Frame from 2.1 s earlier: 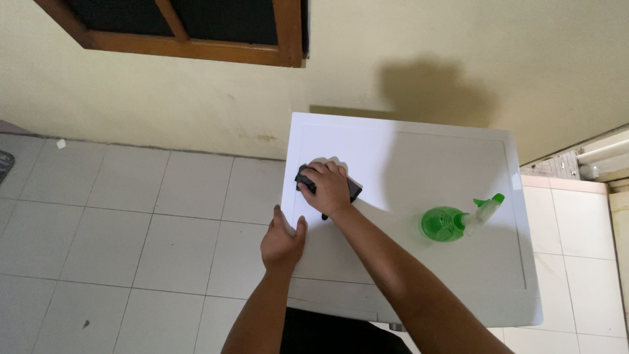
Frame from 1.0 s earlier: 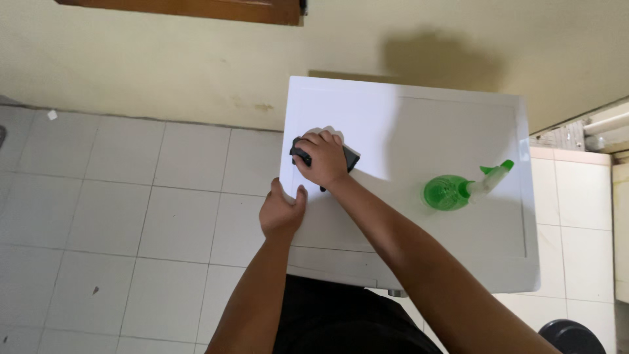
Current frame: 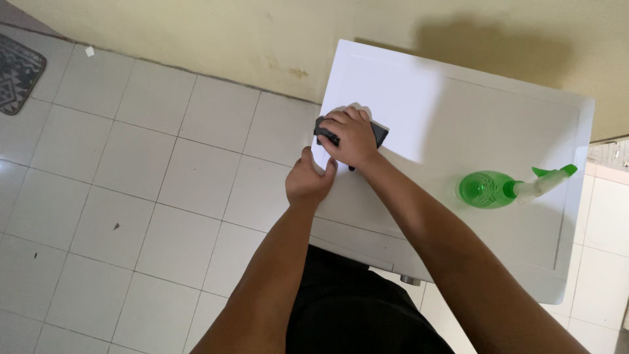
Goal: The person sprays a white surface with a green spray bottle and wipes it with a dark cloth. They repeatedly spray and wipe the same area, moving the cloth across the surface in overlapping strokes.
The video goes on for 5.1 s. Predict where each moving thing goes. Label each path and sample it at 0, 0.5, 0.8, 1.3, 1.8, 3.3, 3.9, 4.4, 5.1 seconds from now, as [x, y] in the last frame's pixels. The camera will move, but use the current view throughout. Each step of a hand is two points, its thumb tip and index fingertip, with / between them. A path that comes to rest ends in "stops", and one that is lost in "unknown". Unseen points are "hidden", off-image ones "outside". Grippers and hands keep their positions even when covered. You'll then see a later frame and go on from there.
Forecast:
dark gray cleaning cloth: [351, 134] [350, 136] [347, 135] [344, 137] [350, 134] [344, 132] [346, 130] [348, 112] [350, 110]
right hand: [322, 139]/[323, 130] [320, 135]/[322, 124] [317, 136]/[319, 124] [316, 146]/[316, 134] [320, 134]/[322, 123] [315, 139]/[316, 130] [316, 132]/[317, 121] [318, 121]/[321, 112] [321, 113]/[325, 107]

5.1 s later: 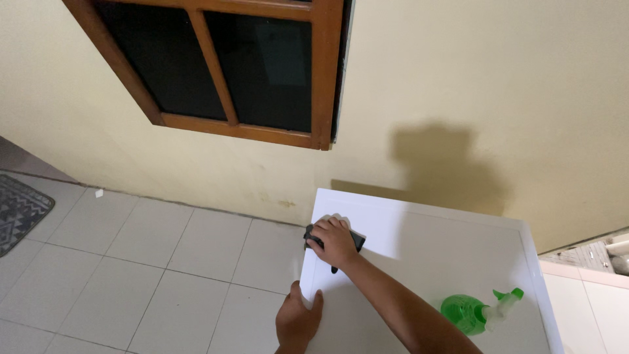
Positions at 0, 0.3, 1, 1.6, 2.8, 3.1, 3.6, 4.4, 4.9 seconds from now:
dark gray cleaning cloth: [334, 239] [336, 222] [342, 207] [340, 210] [343, 215] [344, 215] [342, 219] [338, 230] [331, 239]
left hand: [321, 293]/[300, 284] [319, 296]/[299, 286] [320, 298]/[299, 287] [319, 298]/[297, 286] [325, 308]/[310, 277] [325, 307]/[310, 274] [326, 306]/[307, 271] [326, 302]/[303, 268] [323, 299]/[298, 266]
right hand: [310, 242]/[313, 237] [312, 221]/[315, 215] [320, 199]/[323, 195] [319, 207]/[320, 202] [321, 209]/[323, 204] [321, 209]/[323, 204] [318, 216]/[321, 211] [314, 226]/[317, 222] [308, 233]/[311, 230]

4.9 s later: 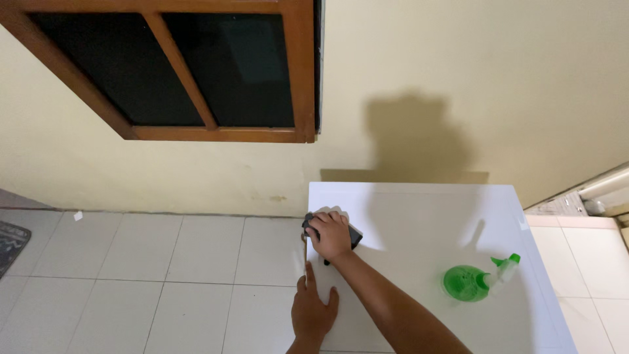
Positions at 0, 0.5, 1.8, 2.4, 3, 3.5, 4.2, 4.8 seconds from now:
dark gray cleaning cloth: [332, 232] [333, 240] [326, 267] [309, 276] [308, 277] [311, 274] [314, 250] [316, 214]
left hand: [335, 292]/[305, 264] [334, 287]/[305, 261] [312, 290]/[301, 265] [315, 279]/[315, 252] [312, 278]/[312, 254] [317, 275]/[313, 250] [322, 245]/[319, 227] [324, 208]/[321, 193]
right hand: [309, 230]/[311, 227] [310, 243]/[310, 237] [322, 246]/[326, 237] [364, 253]/[372, 233] [366, 252]/[376, 233] [364, 254]/[372, 231] stops

